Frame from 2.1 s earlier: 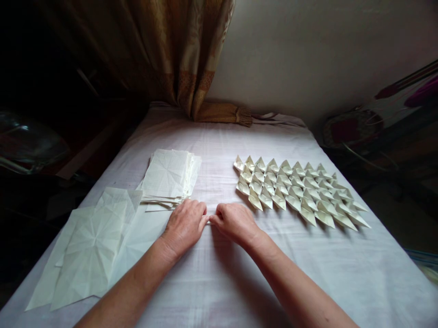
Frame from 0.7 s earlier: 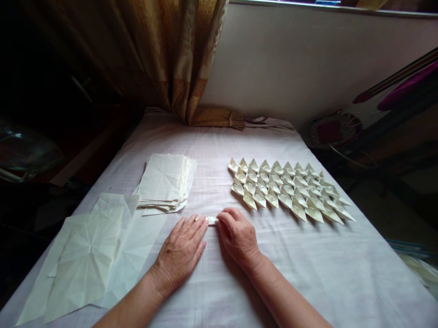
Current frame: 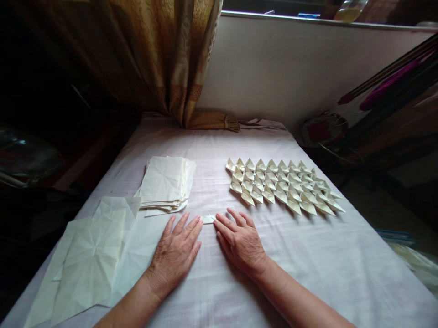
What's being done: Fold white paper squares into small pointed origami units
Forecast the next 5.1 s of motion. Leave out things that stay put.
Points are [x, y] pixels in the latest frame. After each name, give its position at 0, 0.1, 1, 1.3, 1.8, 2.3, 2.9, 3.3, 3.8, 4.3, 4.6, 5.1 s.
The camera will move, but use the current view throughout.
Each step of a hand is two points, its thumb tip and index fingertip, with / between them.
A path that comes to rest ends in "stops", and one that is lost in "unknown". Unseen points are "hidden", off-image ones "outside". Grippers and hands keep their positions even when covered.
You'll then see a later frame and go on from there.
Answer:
small folded paper origami unit: [209, 220] [209, 218] [208, 220] [213, 223] [210, 220] [209, 222] [214, 221] [218, 228] stops
left hand: [198, 240]/[204, 223] [197, 239]/[204, 224] [196, 236]/[204, 225] [208, 238]/[209, 221] [206, 241]/[209, 223] [202, 238]/[205, 228] [202, 226]/[205, 227] [212, 228]/[213, 233] [212, 229]/[216, 229] [213, 230]/[217, 232] stops
right hand: [219, 232]/[212, 222] [221, 232]/[214, 222] [215, 240]/[212, 221] [214, 241]/[213, 221] [214, 241]/[211, 221] [215, 241]/[213, 222] [229, 234]/[225, 218] [222, 231]/[218, 231] [221, 225]/[219, 228] [222, 226]/[220, 229] [225, 227]/[218, 230] [223, 224]/[222, 229]

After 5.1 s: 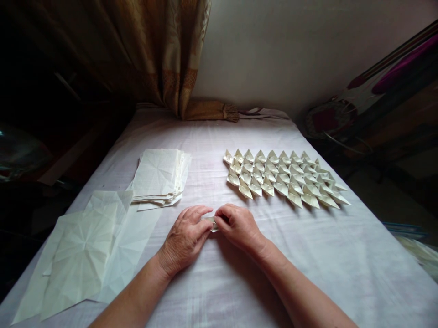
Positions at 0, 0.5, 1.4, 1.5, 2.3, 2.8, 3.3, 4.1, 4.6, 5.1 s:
small folded paper origami unit: [213, 223] [218, 225] [273, 198] [289, 200] [282, 200] stops
white paper square: [155, 172] [155, 172] [155, 172] [155, 172] [155, 172] [155, 172] [155, 172] [155, 172] [158, 169] [181, 180]
left hand: [208, 228]/[212, 230] [206, 230]/[212, 230] [203, 222]/[209, 212] [203, 222]/[210, 213] [206, 223]/[211, 219] [206, 223]/[211, 219] [205, 223]/[211, 220] [168, 191]/[165, 183] [168, 190]/[167, 183] [187, 200]/[188, 200]
right hand: [218, 218]/[217, 224] [225, 233]/[220, 227] [281, 211]/[279, 211] [294, 211]/[292, 210] [287, 209]/[283, 207] [287, 208]/[283, 205] [286, 212]/[282, 205] [213, 212]/[209, 214] [214, 212]/[208, 214] [218, 213]/[213, 195]

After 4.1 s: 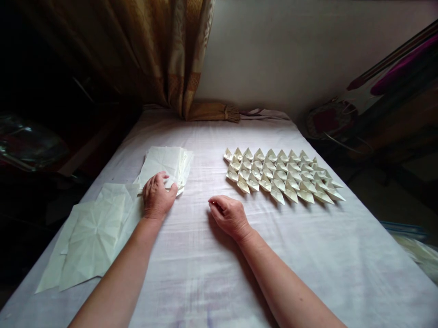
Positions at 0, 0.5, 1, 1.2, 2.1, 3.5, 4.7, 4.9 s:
white paper square: [162, 165] [163, 165] [184, 174] [205, 197] [220, 230] [216, 221] stops
left hand: [172, 185]/[169, 177] [172, 184]/[170, 178] [189, 192]/[190, 192] [213, 224]/[215, 222] [200, 233]/[201, 212] [227, 250]/[232, 236] unknown
right hand: [213, 204]/[209, 206] [213, 204]/[208, 206] [217, 204]/[213, 187] [220, 219]/[214, 215] [243, 228]/[242, 236] [237, 224]/[234, 229] stops

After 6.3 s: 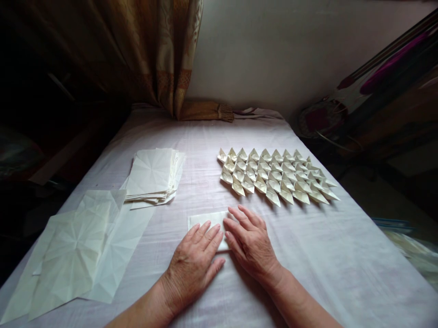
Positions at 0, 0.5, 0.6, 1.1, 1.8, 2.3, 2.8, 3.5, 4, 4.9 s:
white paper square: [209, 227] [212, 229] [212, 229] [213, 232] [212, 236] [210, 235] [212, 234] [214, 232] [218, 246] [216, 231]
left hand: [223, 259]/[225, 235] [223, 259]/[225, 235] [222, 258]/[224, 235] [219, 276]/[229, 250] [182, 283]/[198, 261] [178, 280]/[193, 262] [214, 262]/[204, 262] [218, 250]/[220, 256] [204, 263]/[212, 262] [209, 256]/[218, 243]
right hand: [230, 231]/[223, 222] [230, 255]/[220, 246] [229, 257]/[222, 251] [241, 263]/[231, 255] [240, 262]/[232, 259] [220, 282]/[211, 242] [236, 251]/[228, 249] [238, 248]/[233, 245] [232, 262]/[226, 261] [227, 227]/[231, 236]

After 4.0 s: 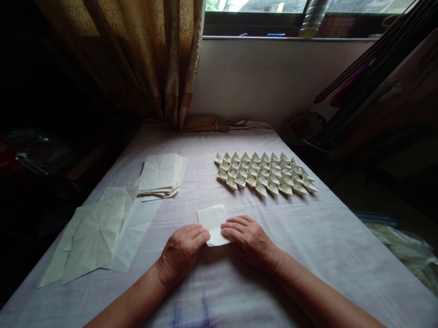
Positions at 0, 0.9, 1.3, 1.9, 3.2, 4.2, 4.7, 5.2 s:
white paper square: [214, 225] [213, 216] stops
left hand: [203, 237]/[210, 239] [207, 233]/[215, 224] [209, 237]/[216, 224] [208, 237]/[216, 226] [209, 237]/[216, 227] [203, 242]/[211, 230] [191, 240]/[205, 232] [192, 240]/[205, 231]
right hand: [226, 237]/[221, 238] [222, 213]/[226, 221] [222, 212]/[221, 207] [222, 212]/[222, 202] [221, 214]/[223, 219] [229, 221]/[227, 222] stops

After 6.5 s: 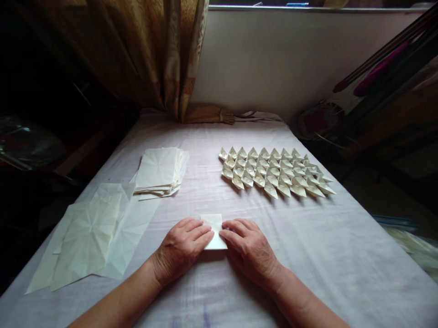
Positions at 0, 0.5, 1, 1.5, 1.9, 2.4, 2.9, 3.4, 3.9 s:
white paper square: [214, 231] [211, 223] [211, 222] [212, 221] [212, 220] [212, 220] [212, 220] [210, 221] [208, 223]
left hand: [208, 239]/[214, 235] [207, 230]/[207, 228] [206, 222]/[204, 211] [211, 234]/[216, 225] [209, 234]/[216, 223] [208, 235]/[218, 222] [207, 235]/[218, 223] [203, 249]/[213, 230] [201, 250]/[209, 234]
right hand: [227, 237]/[220, 235] [222, 228]/[223, 235] [221, 224]/[223, 231] [221, 223]/[224, 231] [221, 223]/[222, 224] [223, 220]/[221, 218] [221, 242]/[213, 227] [224, 252]/[214, 232] [219, 258]/[209, 233]

